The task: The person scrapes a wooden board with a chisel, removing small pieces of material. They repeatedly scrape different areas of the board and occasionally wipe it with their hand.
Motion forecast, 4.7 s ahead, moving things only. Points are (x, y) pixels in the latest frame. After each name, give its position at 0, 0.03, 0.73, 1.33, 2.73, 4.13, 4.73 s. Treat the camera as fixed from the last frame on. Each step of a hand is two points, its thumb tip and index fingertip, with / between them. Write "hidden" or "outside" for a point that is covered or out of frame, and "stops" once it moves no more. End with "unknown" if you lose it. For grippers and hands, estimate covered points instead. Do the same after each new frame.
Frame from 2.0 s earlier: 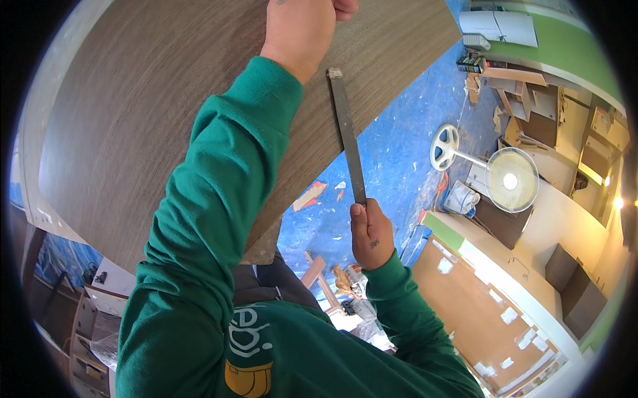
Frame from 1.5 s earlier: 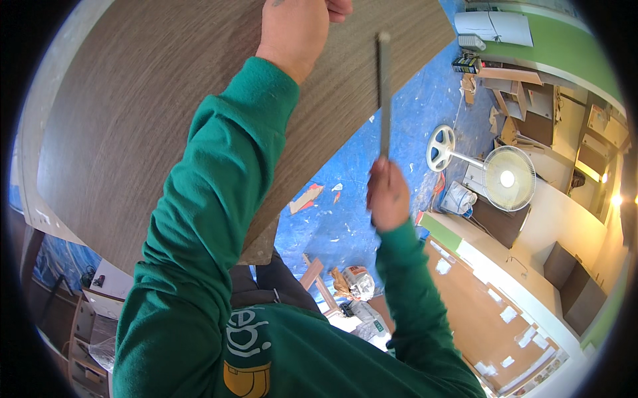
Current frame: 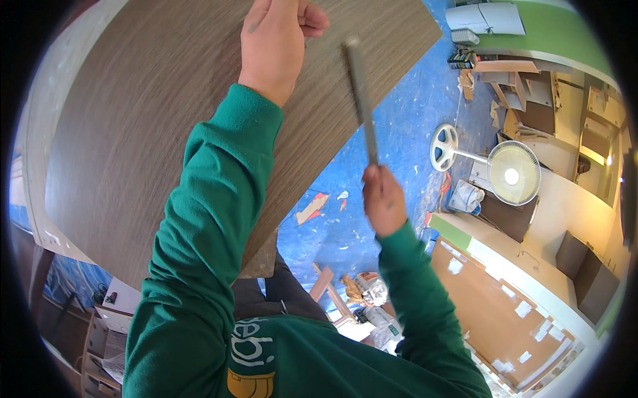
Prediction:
flat metal file with black handle: (367, 129) (379, 115) (396, 89) (397, 127) (324, 165) (334, 163) (343, 143)
right hand: (372, 159)/(369, 174) (382, 144)/(376, 161) (367, 93)/(363, 107) (364, 150)/(366, 142) (335, 213)/(331, 181) (338, 202)/(335, 165) (344, 196)/(344, 162)

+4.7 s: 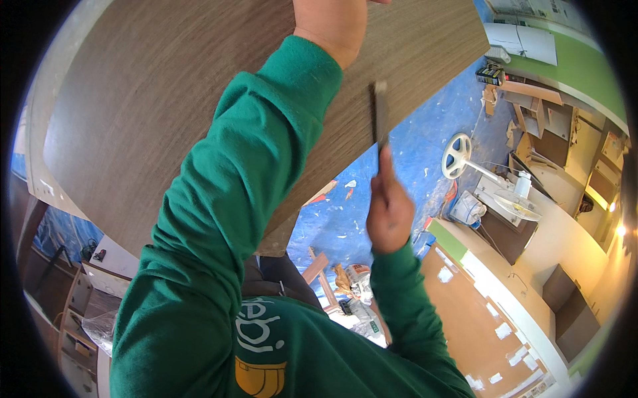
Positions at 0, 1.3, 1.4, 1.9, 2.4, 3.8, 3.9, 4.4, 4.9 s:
flat metal file with black handle: (382, 137) (391, 130) (372, 151) (340, 174) (381, 130) (356, 250) (353, 251) (339, 268) (350, 257)
left hand: outside outside outside outside outside (380, 125)/(413, 80) (406, 89)/(441, 63) (450, 58)/(471, 45) (278, 212)/(305, 176)
right hand: (371, 191)/(380, 156) (388, 176)/(398, 143) (383, 183)/(390, 148) (351, 211)/(352, 179) (371, 190)/(382, 157) (344, 261)/(346, 252) (341, 264)/(343, 256) (329, 278)/(331, 271) (341, 265)/(343, 262)

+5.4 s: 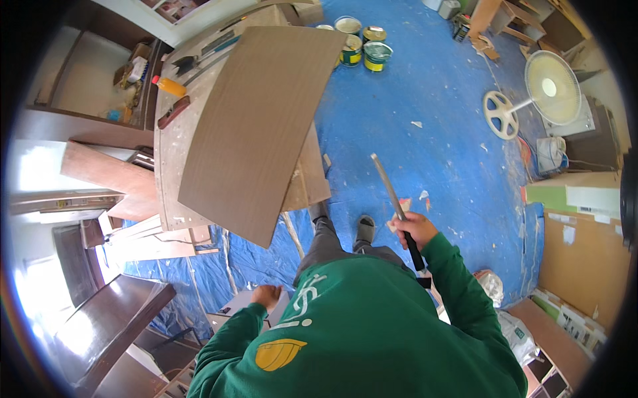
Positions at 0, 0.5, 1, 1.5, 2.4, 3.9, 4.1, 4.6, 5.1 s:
flat metal file with black handle: (398, 207) (400, 206) (393, 206) (418, 184) (326, 156) (336, 109) (342, 88) (349, 87) (330, 198)
left hand: (282, 288)/(277, 293) (365, 225)/(387, 198) (369, 214)/(385, 185) (313, 187)/(312, 163) unknown
right hand: (395, 219)/(394, 225) (397, 222)/(397, 222) (398, 223)/(393, 224) (406, 213)/(407, 212) (335, 174)/(343, 180) (345, 131)/(353, 138) (350, 114)/(356, 123) (354, 110)/(358, 121) (342, 215)/(353, 219)

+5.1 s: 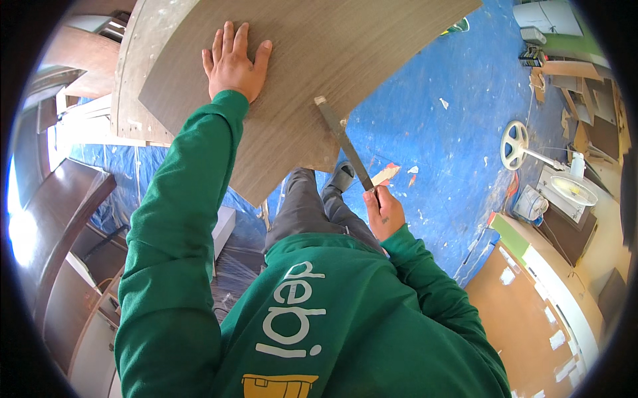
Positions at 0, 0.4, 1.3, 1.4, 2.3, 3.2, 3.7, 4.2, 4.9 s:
flat metal file with black handle: (356, 162) (365, 138) (374, 122) (379, 92) (401, 64) (362, 102) (362, 131) (369, 121) (368, 108)
right hand: (365, 194)/(372, 199) (372, 171)/(376, 179) (382, 149)/(387, 159) (385, 130)/(389, 142) (400, 99)/(400, 112) (375, 128)/(388, 79) (372, 164)/(374, 154) (376, 157)/(377, 127) (372, 144)/(373, 115)

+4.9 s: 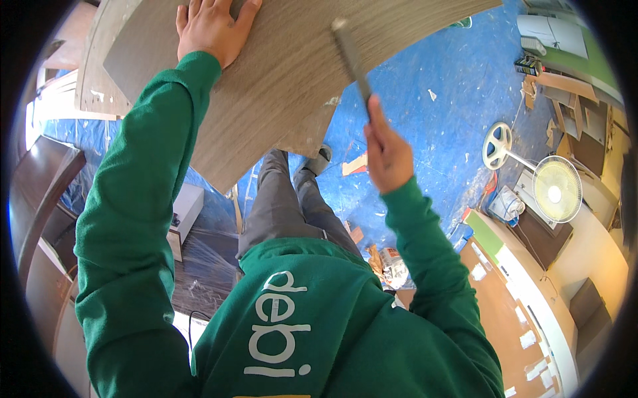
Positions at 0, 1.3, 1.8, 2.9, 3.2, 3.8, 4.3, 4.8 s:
flat metal file with black handle: (364, 88) (374, 89) (406, 40) (379, 134) (352, 121) (375, 88) (396, 72) (400, 81)
left hand: outside (254, 3)/outside (252, 4)/outside outside outside outside stops
right hand: (364, 129)/(369, 96) (373, 115)/(382, 83) (393, 86)/(408, 62) (367, 159)/(387, 136) (341, 160)/(357, 129) (377, 107)/(391, 73) (382, 108)/(399, 75) (382, 125)/(398, 95)

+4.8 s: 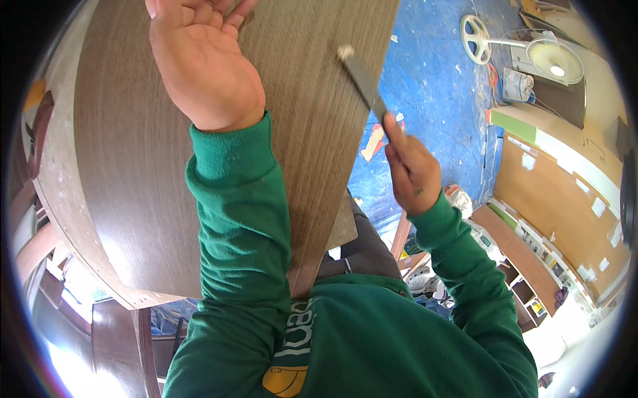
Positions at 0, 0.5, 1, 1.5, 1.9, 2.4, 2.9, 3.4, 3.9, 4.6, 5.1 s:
flat metal file with black handle: (379, 107) (374, 140) (378, 146) (387, 123) (457, 25) (437, 82) (407, 57) outside (452, 152) (440, 191) (411, 189)
brown wood-grain board: (224, 104) (224, 104) (224, 104) (224, 104) (224, 104) (224, 104) (200, 100) (233, 81) (243, 103) (255, 160) (255, 160)
left hand: (129, 13)/outside (130, 11)/outside (129, 12)/outside (156, 12)/outside outside (231, 21)/outside (111, 205)/(92, 203) (128, 181)/(101, 183) (213, 190)/(173, 174) (224, 180)/(176, 167) (227, 178)/(176, 164)
right hand: (389, 163)/(389, 131) (387, 168)/(380, 134) (392, 169)/(385, 136) (403, 149)/(397, 115) (440, 35)/(442, 27) (413, 84)/(409, 61) (384, 33)/(377, 29) outside (438, 156)/(431, 143) (433, 215)/(430, 210) (412, 230)/(418, 224)

